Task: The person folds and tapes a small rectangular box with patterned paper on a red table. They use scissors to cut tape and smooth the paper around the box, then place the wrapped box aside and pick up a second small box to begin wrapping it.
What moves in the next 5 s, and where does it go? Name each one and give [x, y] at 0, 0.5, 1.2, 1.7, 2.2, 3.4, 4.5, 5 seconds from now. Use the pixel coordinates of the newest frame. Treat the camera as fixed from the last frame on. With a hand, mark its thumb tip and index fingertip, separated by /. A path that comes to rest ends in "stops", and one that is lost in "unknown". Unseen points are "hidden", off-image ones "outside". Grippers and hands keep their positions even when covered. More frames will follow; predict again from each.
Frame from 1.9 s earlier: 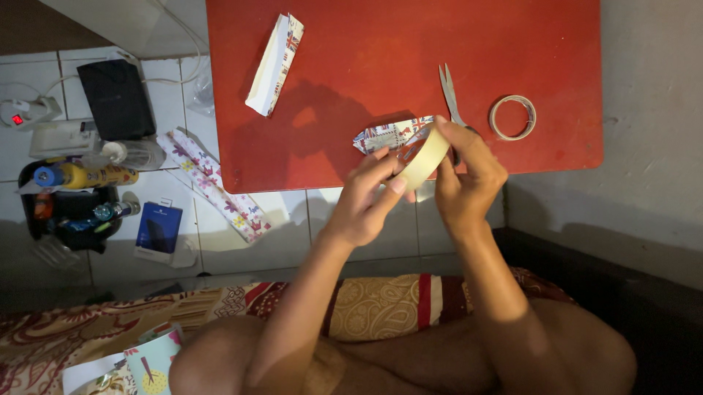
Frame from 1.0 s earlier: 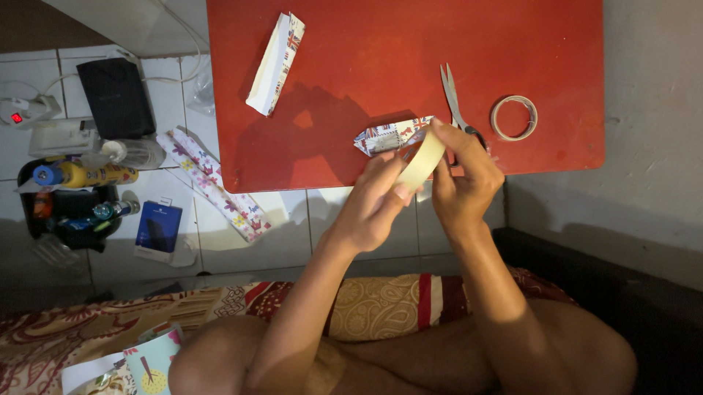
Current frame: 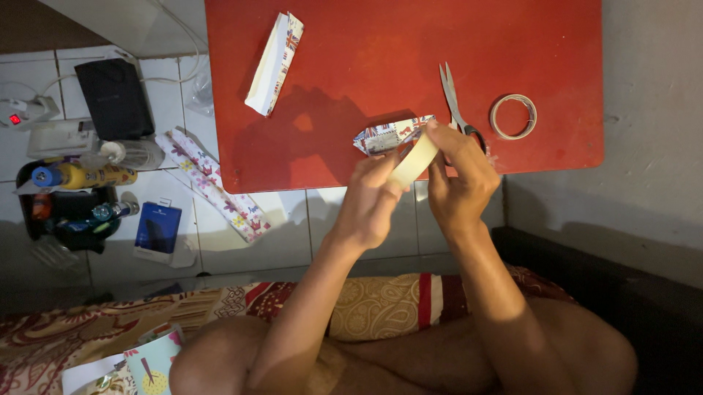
thick roll of clear tape: [412, 161] [409, 164] [416, 157] [411, 163] [408, 163] [402, 137] [388, 132] [390, 133]
left hand: [397, 182]/[412, 167] [404, 186]/[402, 169] [402, 192]/[406, 147] [415, 183]/[413, 150] [408, 185]/[404, 167] [402, 170]/[404, 153] [409, 169]/[402, 139] [410, 170]/[402, 142]
right hand: [432, 144]/[432, 127] [431, 144]/[429, 126] [432, 141]/[440, 119] [430, 142]/[430, 125] [430, 142]/[429, 127] [447, 138]/[446, 120] [420, 154]/[428, 155] [428, 153]/[435, 152]

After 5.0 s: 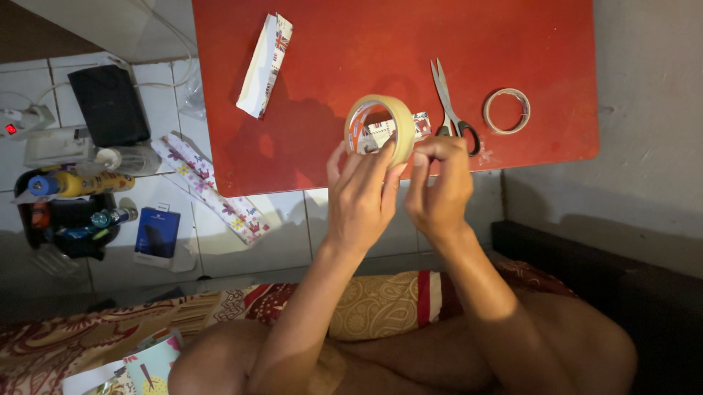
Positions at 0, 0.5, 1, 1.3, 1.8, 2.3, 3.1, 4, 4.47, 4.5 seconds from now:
thick roll of clear tape: [379, 132] [372, 131] [383, 138] [381, 140] [379, 139] [381, 145] [395, 168] [397, 184] stops
left hand: [401, 168]/[391, 140] [396, 162]/[385, 138] [401, 173]/[395, 143] [402, 174]/[393, 147] [400, 171]/[393, 145] [405, 173]/[396, 148] [401, 168]/[390, 139] [406, 179]/[407, 147] stops
right hand: [419, 151]/[425, 149] [405, 150]/[410, 144] [420, 151]/[424, 151] [420, 154]/[422, 155] [419, 153]/[422, 150] [414, 154]/[419, 152] [416, 149]/[424, 146] [409, 145]/[418, 143] [426, 129]/[424, 124] [427, 128]/[423, 124]

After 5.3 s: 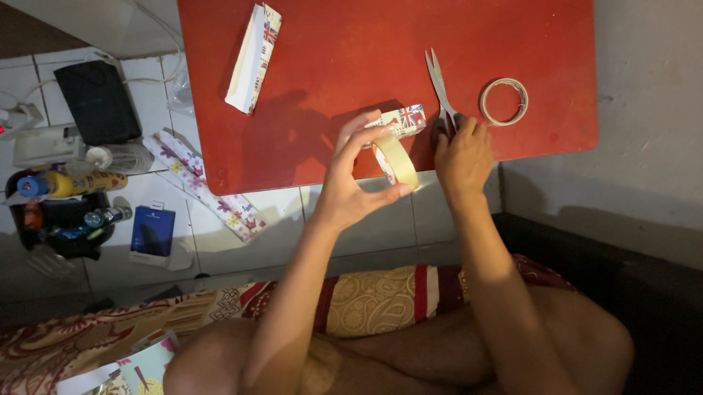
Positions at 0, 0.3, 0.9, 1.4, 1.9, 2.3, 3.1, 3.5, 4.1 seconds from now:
thick roll of clear tape: [395, 163] [386, 166] [380, 183] [390, 192] [395, 197] [396, 198] [403, 205] [405, 207] [357, 156]
black-handled scissors: [444, 102] [445, 106] [485, 152] [453, 175] [438, 174] [436, 173] [433, 179] [432, 179] [482, 97]
small piece of clear tape: hidden hidden hidden hidden hidden hidden hidden [421, 163] [330, 99]
left hand: [405, 189]/[388, 130] [400, 184]/[384, 131] [385, 200]/[388, 145] [390, 205]/[400, 152] [394, 208]/[406, 157] [395, 207]/[405, 157] [402, 215]/[409, 164] [405, 220]/[416, 155] [369, 170]/[319, 94]
right hand: [441, 139]/[461, 121] [447, 134]/[461, 125] [497, 196]/[484, 151] [470, 214]/[455, 171] [460, 213]/[443, 174] [458, 211]/[439, 174] [452, 218]/[432, 178] [453, 219]/[433, 177] [473, 125]/[486, 100]

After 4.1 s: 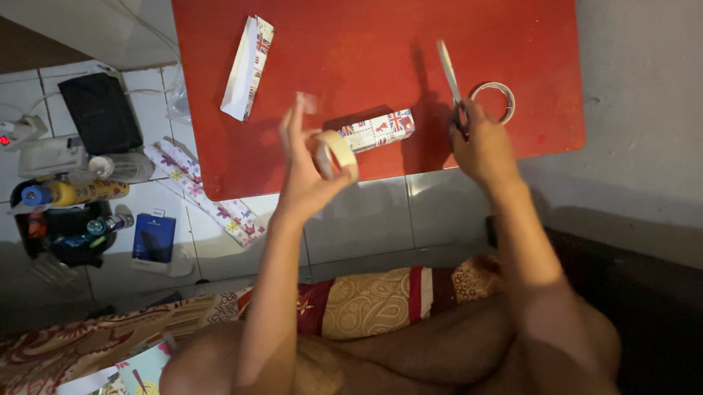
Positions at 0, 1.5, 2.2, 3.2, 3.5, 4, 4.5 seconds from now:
thick roll of clear tape: [335, 157] [269, 168] stops
black-handled scissors: [457, 99] [420, 120] stops
small box in patterned wrapping paper: [375, 131] [363, 136] [362, 136] [362, 136] [360, 137] [362, 141] [346, 147]
small piece of clear tape: [308, 103] hidden [350, 144] [357, 152] [367, 125] [367, 94] [381, 93]
left hand: [350, 171]/[297, 98] [303, 165]/[245, 112] [353, 189]/[339, 137] [337, 177]/[342, 143] [332, 163]/[318, 138] [344, 167]/[315, 145] [350, 162]/[323, 126]
right hand: [451, 126]/[462, 101] [328, 181]/[325, 162] [370, 151]/[366, 150] [366, 153]/[363, 158] [370, 148]/[373, 123] [371, 158]/[373, 105] [359, 167]/[379, 105]

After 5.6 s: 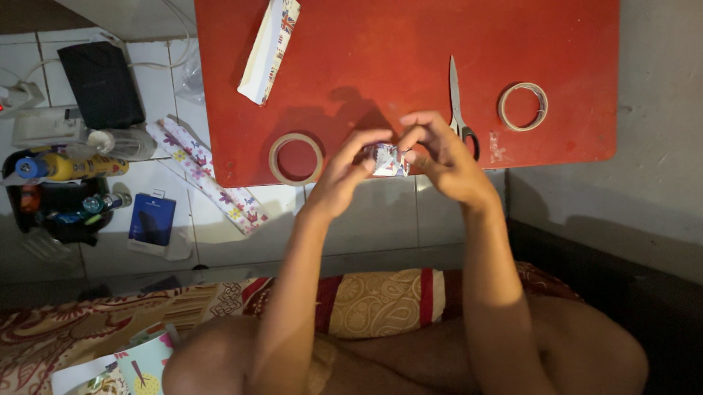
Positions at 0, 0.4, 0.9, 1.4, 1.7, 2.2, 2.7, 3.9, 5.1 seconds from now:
small piece of clear tape: [393, 121] [393, 122] [392, 123] [391, 124] [385, 115] [410, 87] [407, 87] [398, 152] hidden
left hand: [374, 165]/[387, 138] [383, 161]/[384, 158] [385, 156]/[382, 137] [391, 158]/[394, 144] [383, 158]/[399, 148] [393, 161]/[389, 142] [389, 160]/[390, 148] [391, 154]/[383, 147] [390, 154]/[383, 148]
right hand: [405, 157]/[403, 124] [403, 160]/[400, 129] [403, 157]/[409, 128] [401, 161]/[407, 134] [390, 169]/[398, 128] [391, 165]/[410, 101] [391, 169]/[410, 101] [410, 158]/[414, 158] [398, 159]/[405, 153]

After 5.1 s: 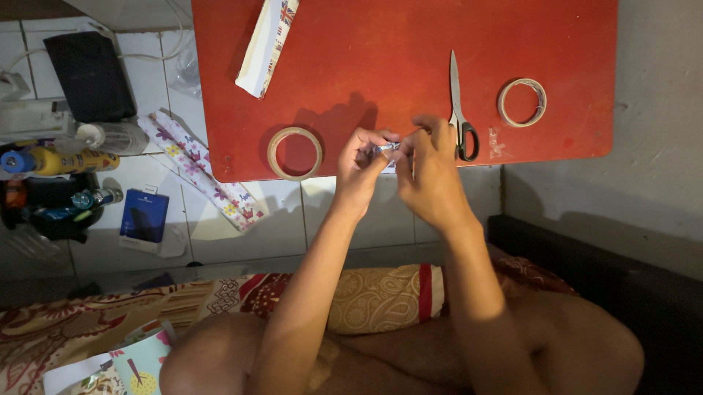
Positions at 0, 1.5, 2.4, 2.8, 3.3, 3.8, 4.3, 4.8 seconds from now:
small box in patterned wrapping paper: [388, 157] [389, 149] [388, 146] [398, 135] [397, 153] [397, 157] [376, 147] [358, 137]
left hand: [390, 152]/[382, 146] [371, 130]/[381, 123] [396, 165]/[385, 125] [407, 159]/[387, 117] [383, 136]/[377, 101] [409, 157]/[378, 104] [380, 124]/[349, 87] [355, 115]/[324, 87]
right hand: [398, 157]/[405, 150] [395, 136]/[407, 126] [410, 124]/[411, 118] [412, 138]/[423, 109] [428, 126]/[418, 99] [423, 133]/[417, 99] [384, 156]/[403, 109] [387, 166]/[377, 136]

